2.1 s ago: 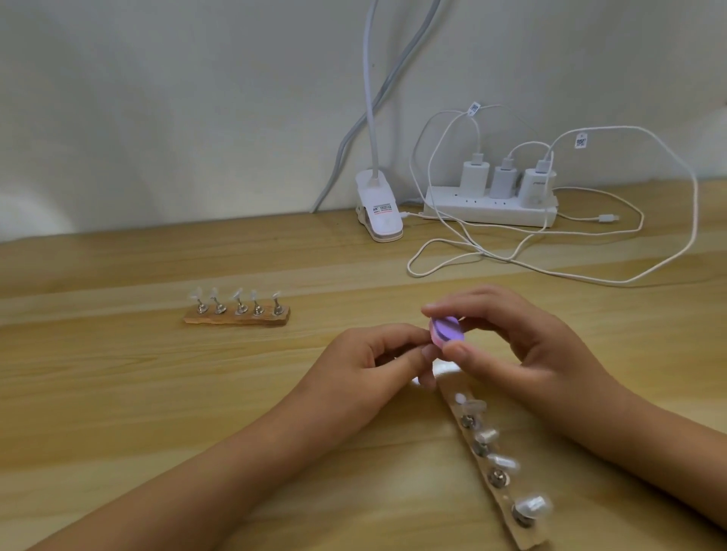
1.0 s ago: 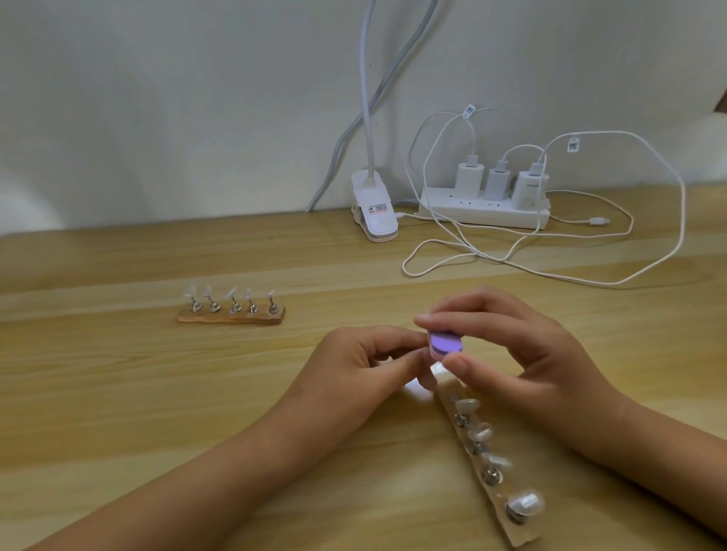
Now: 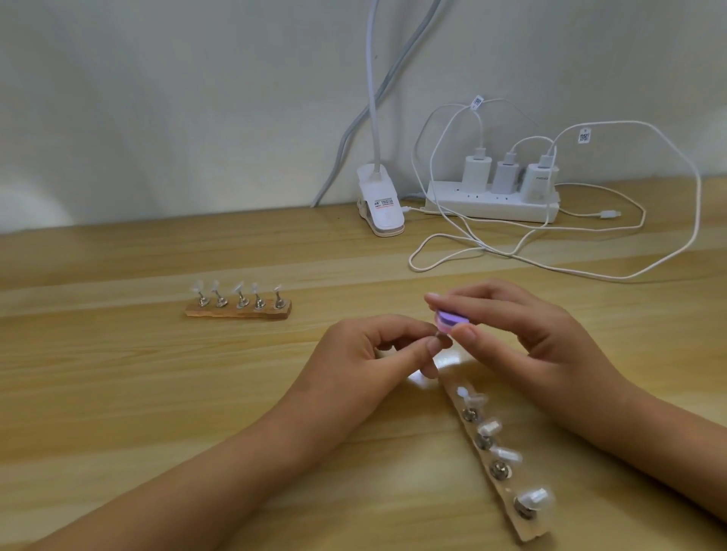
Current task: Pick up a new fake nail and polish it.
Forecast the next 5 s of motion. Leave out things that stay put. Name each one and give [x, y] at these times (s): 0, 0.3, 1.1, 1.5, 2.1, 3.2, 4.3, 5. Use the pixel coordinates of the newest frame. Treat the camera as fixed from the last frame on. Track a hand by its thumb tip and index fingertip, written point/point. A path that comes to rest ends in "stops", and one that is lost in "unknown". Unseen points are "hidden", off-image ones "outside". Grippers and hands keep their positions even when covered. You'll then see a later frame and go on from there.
pink and purple nail buffer: [451, 322] [454, 336] [461, 332] [458, 317] [461, 321] [464, 321] [449, 332] [456, 320]
right hand: [452, 337]/[428, 300] [449, 341]/[428, 307] [454, 345]/[437, 305] [455, 342]/[441, 287] [456, 340]/[457, 306] [451, 344]/[463, 305] [448, 341]/[431, 304] [450, 334]/[441, 301]

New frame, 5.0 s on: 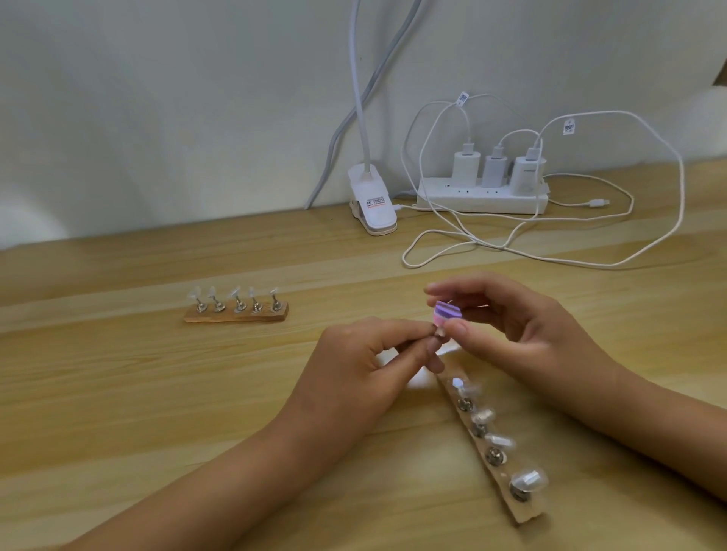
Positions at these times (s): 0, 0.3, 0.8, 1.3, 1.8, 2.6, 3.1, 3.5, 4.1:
pink and purple nail buffer: [446, 314] [450, 324] [449, 324] [445, 319] [450, 317] [466, 276] [467, 275] [464, 279] [472, 266]
clear fake nail on metal stand: [438, 333] [437, 330] [434, 326] [431, 322] [434, 321] [464, 364] stops
clear fake nail on metal stand: [467, 398] [467, 398] [467, 398] [467, 398] [467, 398] [467, 398] [467, 398] [468, 390] [421, 316]
left hand: [437, 338]/[456, 332] [436, 337]/[454, 334] [432, 335]/[450, 325] [428, 336]/[440, 332] [430, 333]/[447, 329] [461, 375]/[472, 362] [442, 358]/[455, 344] [482, 402]/[475, 387] [435, 328]/[447, 312]
right hand: [442, 328]/[432, 296] [442, 341]/[423, 304] [448, 331]/[425, 303] [438, 336]/[434, 302] [441, 341]/[457, 304] [473, 275]/[456, 264] [473, 275]/[458, 266] [470, 276]/[452, 272] [488, 263]/[456, 246]

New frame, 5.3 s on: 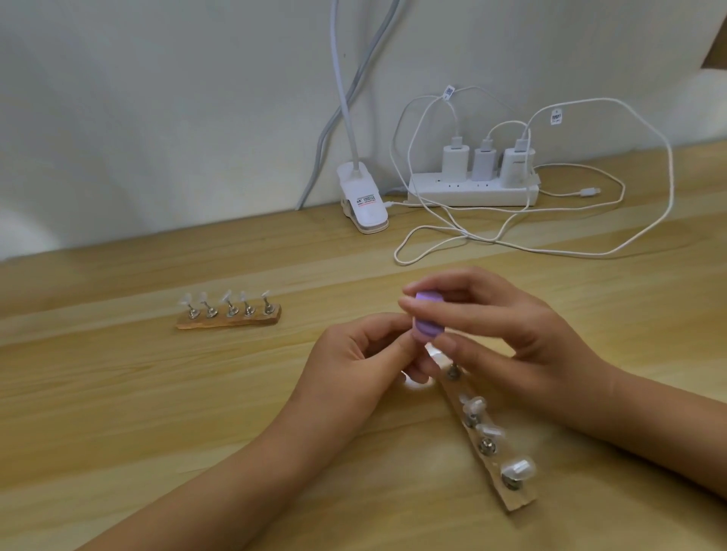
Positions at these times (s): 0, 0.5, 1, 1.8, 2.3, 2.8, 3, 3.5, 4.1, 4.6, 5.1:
pink and purple nail buffer: [428, 315] [427, 318] [437, 320] [441, 319] [444, 336] [437, 335] [437, 332] [436, 323] [440, 303] [442, 305] [439, 309]
left hand: [428, 331]/[449, 339] [430, 332]/[447, 337] [442, 344]/[455, 350] [442, 345]/[454, 347] [447, 351]/[457, 354] [444, 344]/[453, 350] [442, 343]/[453, 352] [437, 340]/[450, 345] [423, 329]/[447, 331] stops
right hand: [436, 327]/[407, 287] [435, 321]/[410, 283] [438, 322]/[410, 312] [442, 329]/[428, 303] [450, 338]/[435, 327] [437, 337]/[408, 316] [438, 332]/[410, 314] [440, 333]/[417, 305] [445, 319]/[429, 289] [441, 322]/[431, 297] [445, 322]/[436, 293]

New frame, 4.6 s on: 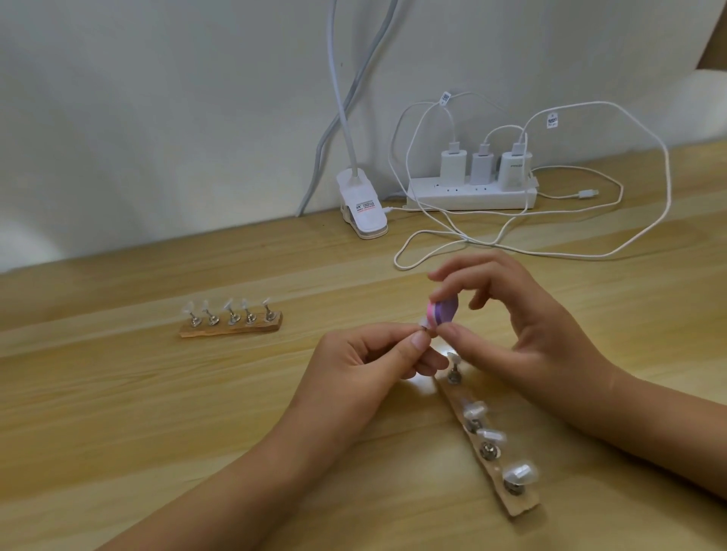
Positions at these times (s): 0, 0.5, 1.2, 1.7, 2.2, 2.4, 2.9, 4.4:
pink and purple nail buffer: [442, 310] [438, 315] [434, 321] [434, 325] [438, 320] [439, 321] [436, 324] [442, 332]
left hand: [426, 336]/[448, 337] [427, 335]/[449, 336] [424, 332]/[447, 329] [428, 334]/[447, 339] [431, 335]/[447, 346] [429, 340]/[448, 357] [433, 340]/[450, 358] [434, 341]/[440, 352]
right hand: [441, 327]/[431, 302] [445, 328]/[435, 299] [438, 335]/[430, 307] [439, 331]/[429, 304] [439, 328]/[429, 301] [439, 329]/[431, 302] [438, 332]/[427, 303] [446, 336]/[424, 321]

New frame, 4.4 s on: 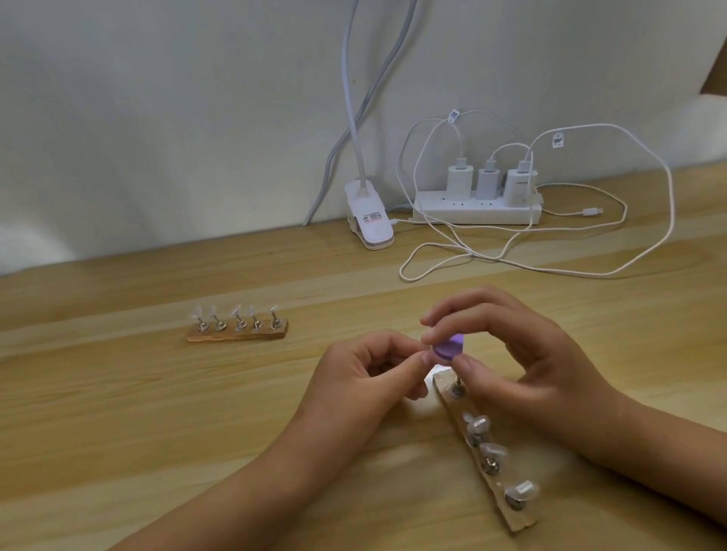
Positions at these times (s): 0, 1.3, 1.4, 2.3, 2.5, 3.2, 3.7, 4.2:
pink and purple nail buffer: [448, 345] [443, 330] [440, 336] [439, 346] [444, 338] [446, 332] [442, 348] [465, 293]
clear fake nail on metal stand: hidden [428, 335] hidden hidden hidden hidden hidden [461, 382]
left hand: [439, 354]/[445, 365] [428, 347]/[446, 351] [427, 346]/[447, 351] [434, 351]/[451, 360] [441, 357]/[459, 364] [440, 357]/[456, 363] [432, 352]/[450, 356] [458, 392]/[472, 387]
right hand: [451, 350]/[430, 334] [442, 343]/[434, 314] [444, 347]/[434, 317] [442, 352]/[428, 324] [447, 343]/[424, 325] [449, 339]/[428, 322] [442, 349]/[429, 321] [472, 297]/[457, 280]

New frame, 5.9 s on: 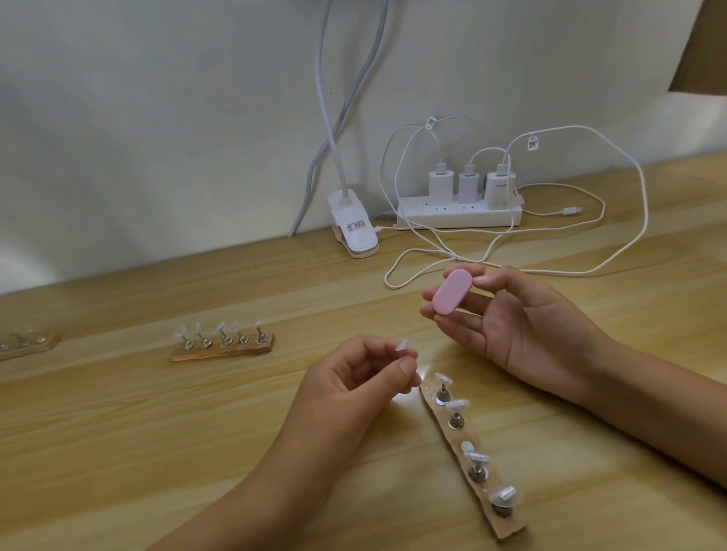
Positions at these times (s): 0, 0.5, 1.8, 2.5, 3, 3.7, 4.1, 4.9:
pink and purple nail buffer: [452, 292] [419, 338] [423, 371] [419, 373] [411, 349] [415, 341] [412, 357] [420, 343]
left hand: [414, 366]/[421, 357] [420, 364]/[432, 355] [433, 377]/[440, 384] [435, 375]/[438, 382] [422, 366]/[435, 373] [413, 365]/[430, 361] [409, 361]/[421, 355] [414, 367]/[421, 366]
right hand: [472, 282]/[447, 268] [427, 350]/[400, 328] [435, 360]/[401, 361] [427, 361]/[396, 362] [420, 354]/[392, 344] [421, 347]/[398, 328] [419, 356]/[400, 334] [424, 363]/[418, 329]

